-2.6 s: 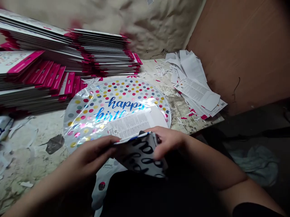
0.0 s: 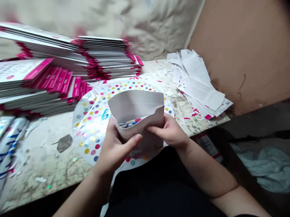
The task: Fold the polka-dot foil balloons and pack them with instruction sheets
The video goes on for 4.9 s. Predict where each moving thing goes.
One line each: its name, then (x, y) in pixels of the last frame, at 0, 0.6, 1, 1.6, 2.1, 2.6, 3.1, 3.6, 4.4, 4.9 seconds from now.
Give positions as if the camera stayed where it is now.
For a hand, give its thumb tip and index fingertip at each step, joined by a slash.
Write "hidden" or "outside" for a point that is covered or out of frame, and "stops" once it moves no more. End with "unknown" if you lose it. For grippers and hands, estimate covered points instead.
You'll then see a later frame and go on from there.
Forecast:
white and pink printed packaging sleeve: (138, 121) (149, 142) (153, 146) (150, 140) (146, 123) (139, 128) (142, 128) (139, 129) (142, 129) (145, 105)
left hand: (134, 133)/(123, 115) (140, 136)/(141, 151) (142, 138)/(143, 152) (134, 136)/(140, 148) (120, 133)/(125, 121) (142, 162)/(144, 151) (122, 152)/(130, 142) (133, 144)/(134, 146) (125, 142)/(129, 144) (89, 126)/(90, 106)
right hand: (150, 128)/(148, 118) (142, 127)/(140, 128) (145, 131)/(141, 133) (166, 133)/(168, 131) (165, 138)/(166, 135) (155, 156)/(145, 151) (157, 154)/(146, 147) (150, 155)/(131, 152) (149, 150)/(154, 151) (148, 107)/(145, 98)

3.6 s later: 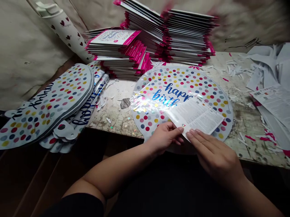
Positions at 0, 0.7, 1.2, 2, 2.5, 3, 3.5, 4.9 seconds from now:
white and pink printed packaging sleeve: (196, 118) (189, 119) (216, 98) (106, 33) stops
polka-dot foil birthday balloon: (179, 102) (179, 102) (179, 102) (184, 108) (193, 110) (189, 111) (186, 108) (189, 88)
left hand: (188, 128)/(183, 131) (180, 123)/(179, 127) (187, 92)/(200, 72) unknown
right hand: (197, 148)/(186, 134) (201, 142)/(205, 146) (249, 99)/(253, 86) (207, 150)/(197, 141) (209, 151)/(208, 158) (183, 137)/(181, 137) (191, 121)/(188, 124) (232, 104)/(231, 112)

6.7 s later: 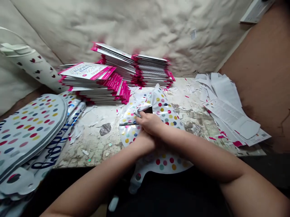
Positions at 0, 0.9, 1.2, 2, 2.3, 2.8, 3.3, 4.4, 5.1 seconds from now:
polka-dot foil birthday balloon: (147, 110) (146, 110) (143, 110) (138, 109) (202, 62) (166, 130) (169, 129) (166, 131) (165, 127)
left hand: (151, 131)/(152, 133) (130, 119)/(126, 123) (123, 125)/(120, 131) (134, 145)/(134, 134) (134, 140)/(133, 128) (129, 114)/(131, 115) (162, 112)/(162, 112) (150, 116)/(152, 113) (152, 106)/(153, 100)
right hand: (141, 119)/(138, 121) (181, 114)/(183, 107) (165, 116)/(165, 109) (133, 126)/(133, 126) (229, 56)/(221, 66) (178, 141)/(170, 139) (182, 138)/(177, 140) (183, 145)/(173, 140) (177, 144)/(168, 139)

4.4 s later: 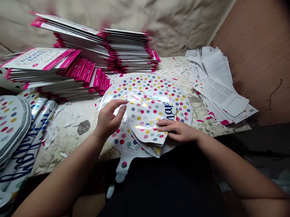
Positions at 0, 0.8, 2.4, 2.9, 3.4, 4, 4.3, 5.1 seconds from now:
polka-dot foil birthday balloon: (150, 122) (150, 117) (147, 118) (142, 117) (143, 117) (147, 119) (161, 136) (155, 115)
left hand: (125, 109)/(129, 105) (135, 96)/(136, 89) (142, 112)/(143, 102) (124, 105)/(123, 96) (152, 141)/(152, 124) (145, 132)/(151, 119) (149, 141)/(163, 136) (144, 114)/(142, 118)
right hand: (168, 134)/(158, 131) (163, 133)/(152, 129) (169, 117)/(169, 119) (169, 111)/(172, 118) (155, 119)/(159, 106) (169, 132)/(165, 119) (172, 135)/(163, 130) (156, 120)/(157, 109)

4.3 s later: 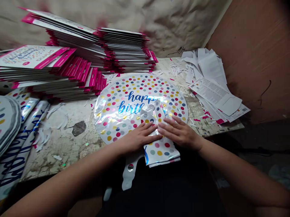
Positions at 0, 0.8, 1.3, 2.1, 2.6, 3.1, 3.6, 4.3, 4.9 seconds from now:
polka-dot foil birthday balloon: (159, 136) (153, 115) (153, 113) (154, 134) (187, 108) (181, 115) (180, 119) (161, 93) (154, 100)
white and pink printed packaging sleeve: (216, 96) (216, 96) (216, 96) (216, 96) (148, 129) (150, 130) (150, 132) (161, 98) (154, 99)
left hand: (147, 141)/(160, 136) (142, 115)/(140, 118) (149, 116)/(145, 113) (148, 127)/(152, 125) (167, 117)/(168, 116) (170, 123)/(169, 121) (169, 121)/(169, 119) (156, 113)/(139, 79) (152, 112)/(134, 86)
right hand: (170, 135)/(161, 130) (153, 120)/(155, 109) (177, 101)/(182, 89) (164, 134)/(160, 129) (189, 109)/(190, 105) (181, 117)/(180, 113) (174, 113)/(179, 113) (170, 107)/(172, 95) (162, 110)/(166, 94)

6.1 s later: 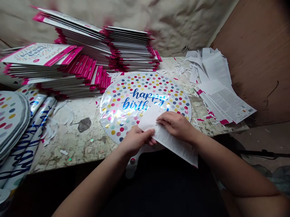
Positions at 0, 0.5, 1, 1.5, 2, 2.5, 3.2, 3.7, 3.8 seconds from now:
white and pink printed packaging sleeve: (169, 134) (151, 117) (158, 120) (154, 116) (152, 117) (154, 117) (157, 117) (154, 108) (153, 113)
left hand: (157, 131)/(156, 138) (139, 130)/(147, 133) (149, 144)/(153, 125) (147, 135)/(152, 129) (150, 141)/(151, 142) (135, 142)/(142, 134) (144, 127)/(145, 128) (148, 129)/(146, 135) (145, 127)/(143, 132)
right hand: (161, 123)/(157, 125) (195, 127)/(196, 131) (152, 157)/(158, 124) (163, 135)/(158, 130) (160, 141)/(157, 141) (163, 143)/(155, 134) (158, 142)/(149, 136) (151, 129)/(151, 131) (157, 131)/(158, 134)

